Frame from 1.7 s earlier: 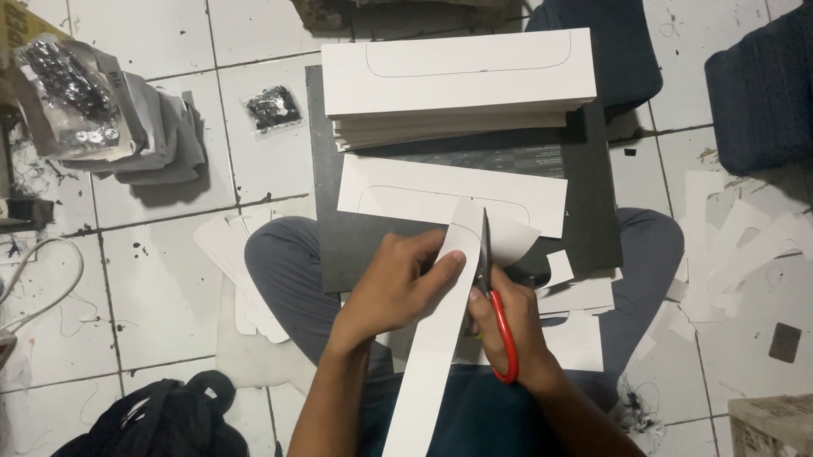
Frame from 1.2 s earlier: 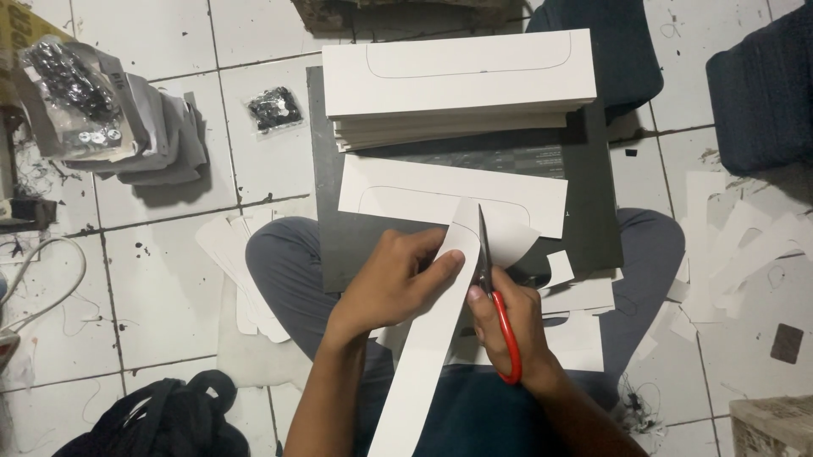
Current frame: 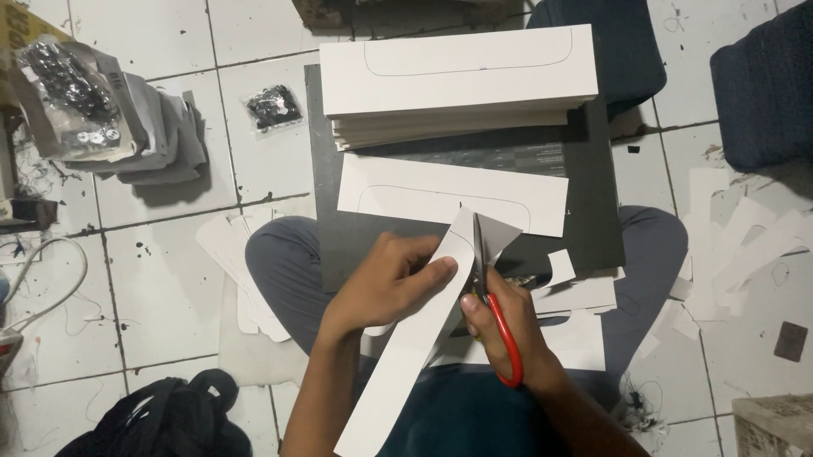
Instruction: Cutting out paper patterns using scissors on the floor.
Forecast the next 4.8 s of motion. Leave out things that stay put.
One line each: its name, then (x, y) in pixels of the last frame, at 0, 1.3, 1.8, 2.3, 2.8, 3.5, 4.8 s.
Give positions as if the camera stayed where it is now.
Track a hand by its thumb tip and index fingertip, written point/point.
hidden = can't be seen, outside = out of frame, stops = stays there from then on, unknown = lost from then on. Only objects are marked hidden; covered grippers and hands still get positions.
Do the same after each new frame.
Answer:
red and yellow handled scissors: (484, 292) (500, 281) (488, 284) stops
rounded white paper strip: (408, 345) (402, 295) (387, 317) (381, 312) (370, 305) (380, 316) (355, 290)
left hand: (453, 266)/(439, 290) (476, 299)/(484, 314) (463, 254)/(466, 283) (461, 253)/(467, 280) (457, 252)/(460, 278) (461, 254)/(466, 282) (450, 245)/(451, 275)
right hand: (470, 295)/(461, 305) (483, 283)/(471, 292) (471, 287)/(460, 290) (473, 286)/(461, 289) (471, 288)/(459, 287) (473, 289)/(458, 284) (472, 287)/(460, 293)

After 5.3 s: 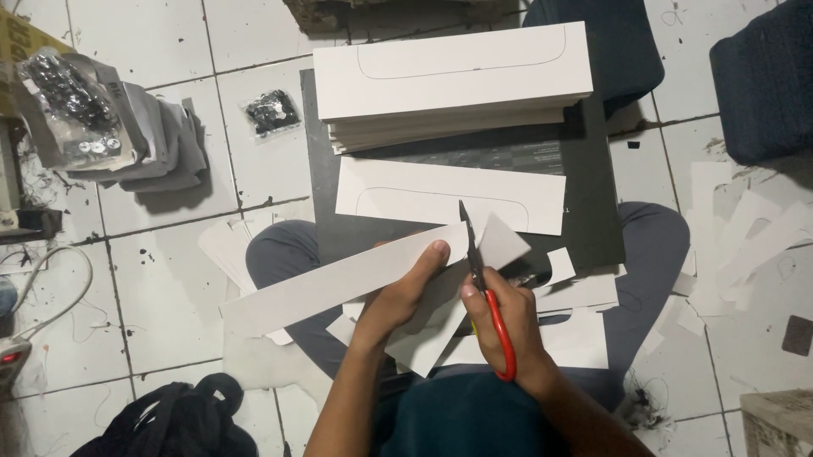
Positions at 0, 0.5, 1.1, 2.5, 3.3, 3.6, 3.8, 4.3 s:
red and yellow handled scissors: (481, 286) (486, 279) (454, 280) (524, 264) (559, 259) (551, 260) (538, 262) (527, 262)
rounded white paper strip: (348, 278) (361, 251) (207, 276) hidden hidden hidden hidden hidden
U-shaped white paper offcut: (445, 311) (433, 319) (487, 311) stops
left hand: (439, 244)/(440, 277) (444, 270)/(435, 277) (233, 299)/(228, 299) (459, 219)/(450, 167) (462, 196)/(413, 162) (470, 207)/(414, 170) (475, 219)/(420, 173) (451, 221)/(423, 172)
right hand: (469, 285)/(461, 298) (468, 272)/(469, 303) (436, 283)/(432, 283) (509, 265)/(505, 246) (547, 255)/(548, 234) (540, 258)/(537, 237) (524, 261)/(522, 241) (515, 261)/(511, 243)

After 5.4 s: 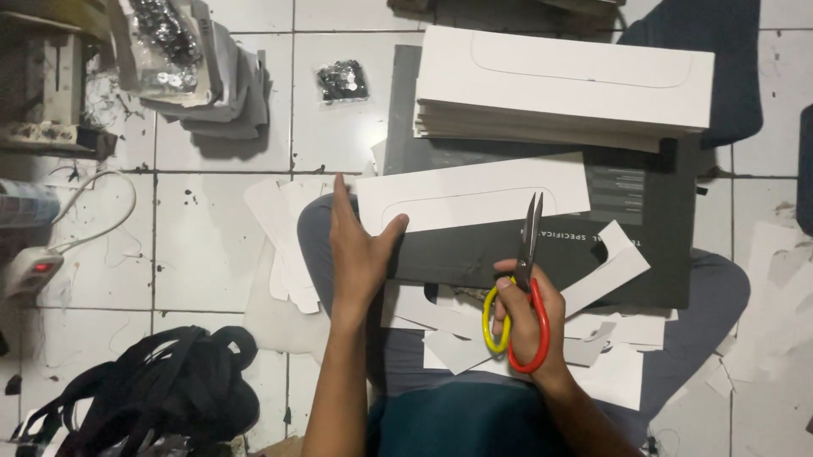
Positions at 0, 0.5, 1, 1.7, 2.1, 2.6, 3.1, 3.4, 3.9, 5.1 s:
red and yellow handled scissors: (522, 279) (587, 275) (589, 285) (542, 286) (543, 290) (544, 291) (546, 293) (544, 295) (534, 299) (525, 298)
white sheet with traced outline: (465, 194) (441, 205) (472, 248) (424, 229) (424, 236) (419, 236) (416, 234) (410, 226) (430, 207) (413, 167)
left hand: (406, 223)/(339, 178) (311, 218)/(300, 201) (505, 282)/(483, 285) (484, 246)/(489, 268) (486, 248)/(493, 280) (484, 259)/(491, 270) (482, 253)/(489, 270) (474, 247)/(478, 260) (509, 250)/(504, 286) (506, 236)/(487, 283)
right hand: (505, 282)/(498, 269) (578, 271)/(579, 241) (576, 271)/(549, 309) (529, 289)/(515, 270) (526, 297)/(512, 282) (529, 295)/(516, 286) (536, 294)/(516, 294) (534, 296)/(515, 299) (523, 300)/(502, 305) (518, 299)/(494, 302)

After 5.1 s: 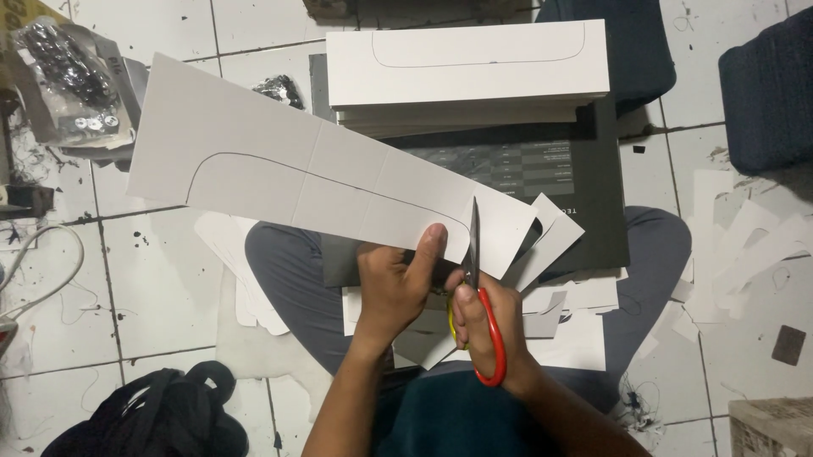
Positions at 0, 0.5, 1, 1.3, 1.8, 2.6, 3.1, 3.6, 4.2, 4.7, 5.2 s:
red and yellow handled scissors: (473, 284) (467, 289) (466, 293) (463, 295) (458, 298) (454, 298) (454, 299) (449, 298) (467, 293) stops
white sheet with traced outline: (330, 178) (341, 159) (348, 143) (348, 137) (350, 129) (360, 129) (367, 128) (356, 130) (417, 140) (429, 150) (429, 148)
left hand: (436, 230)/(428, 278) (431, 229)/(415, 276) (428, 230)/(416, 270) (427, 233)/(411, 269) (421, 235)/(409, 265) (413, 239)/(388, 274) (410, 239)/(391, 269) (396, 206)/(381, 255) (429, 231)/(410, 278) (440, 245)/(420, 286) (440, 245)/(419, 286)
right hand: (464, 288)/(447, 294) (459, 293)/(441, 302) (456, 299)/(438, 308) (453, 301)/(436, 313) (452, 304)/(435, 315) (447, 309)/(437, 322) (446, 309)/(440, 325) (447, 309)/(422, 316) (450, 301)/(449, 311) (457, 300)/(452, 307) (459, 300)/(457, 311)

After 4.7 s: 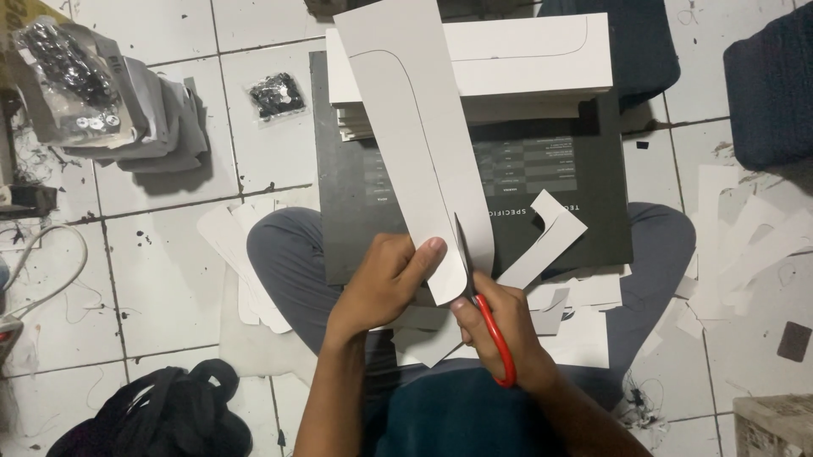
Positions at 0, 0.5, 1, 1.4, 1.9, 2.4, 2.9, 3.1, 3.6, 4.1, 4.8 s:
red and yellow handled scissors: (471, 292) (469, 292) (470, 292) (471, 293) (471, 298) (480, 294) (480, 295) (481, 298) (484, 301) (483, 303) (481, 297)
white sheet with traced outline: (428, 150) (428, 148) (430, 156) (432, 162) (435, 190) (450, 205) (450, 206) (445, 209) (454, 250) (454, 254) (459, 284)
left hand: (439, 245)/(420, 286) (440, 245)/(418, 286) (439, 247)/(421, 288) (439, 248)/(427, 288) (421, 217)/(420, 247) (437, 231)/(438, 255) (438, 232)/(441, 252) (416, 216)/(428, 224) (424, 223)/(418, 254) (425, 227)/(423, 256) (429, 220)/(423, 250)
right hand: (457, 300)/(452, 307) (459, 300)/(457, 311) (460, 302)/(460, 312) (459, 299)/(460, 309) (453, 310)/(447, 296) (463, 303)/(458, 293) (461, 303)/(460, 298) (458, 305)/(456, 300) (452, 303)/(453, 292) (444, 310)/(452, 300) (449, 307)/(449, 281)

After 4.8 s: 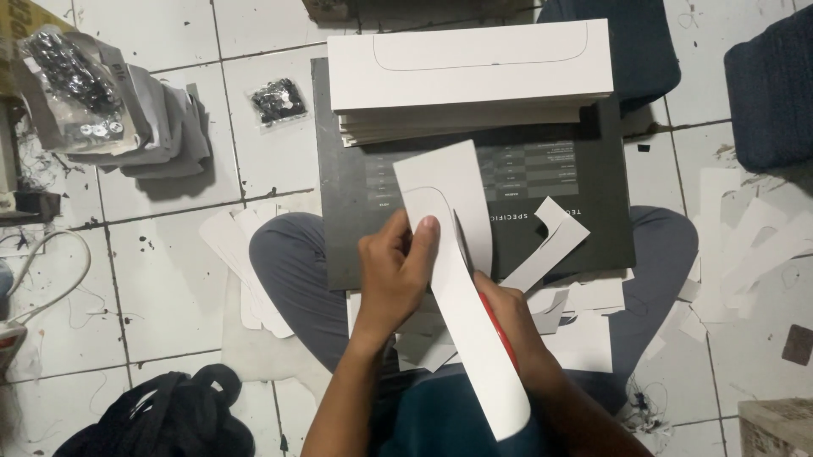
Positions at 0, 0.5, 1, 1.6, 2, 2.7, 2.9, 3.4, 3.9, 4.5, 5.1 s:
red and yellow handled scissors: (484, 298) (487, 298) (488, 286) (490, 286) (490, 284) (489, 282) (489, 282) (486, 285) (483, 289) (504, 280) (496, 280)
white sheet with traced outline: (462, 286) (466, 293) (469, 312) (470, 319) (433, 292) (454, 308) (454, 307) (437, 307) (421, 309) (434, 285) (414, 294)
left hand: (432, 221)/(427, 252) (438, 232)/(440, 250) (455, 246)/(459, 261) (459, 249)/(459, 270) (438, 237)/(452, 236) (458, 246)/(452, 279) (457, 247)/(447, 279) (455, 247)/(446, 277) (446, 251)/(438, 277) (491, 322)/(488, 227) (460, 261)/(462, 278)
right hand: (453, 308)/(452, 282) (450, 306)/(462, 297) (470, 291)/(463, 283) (481, 292)/(468, 280) (475, 286)/(461, 292) (478, 282)/(463, 285) (479, 281)/(462, 283) (477, 286)/(462, 296) (476, 291)/(461, 301) (496, 281)/(477, 293) (487, 282)/(467, 292)

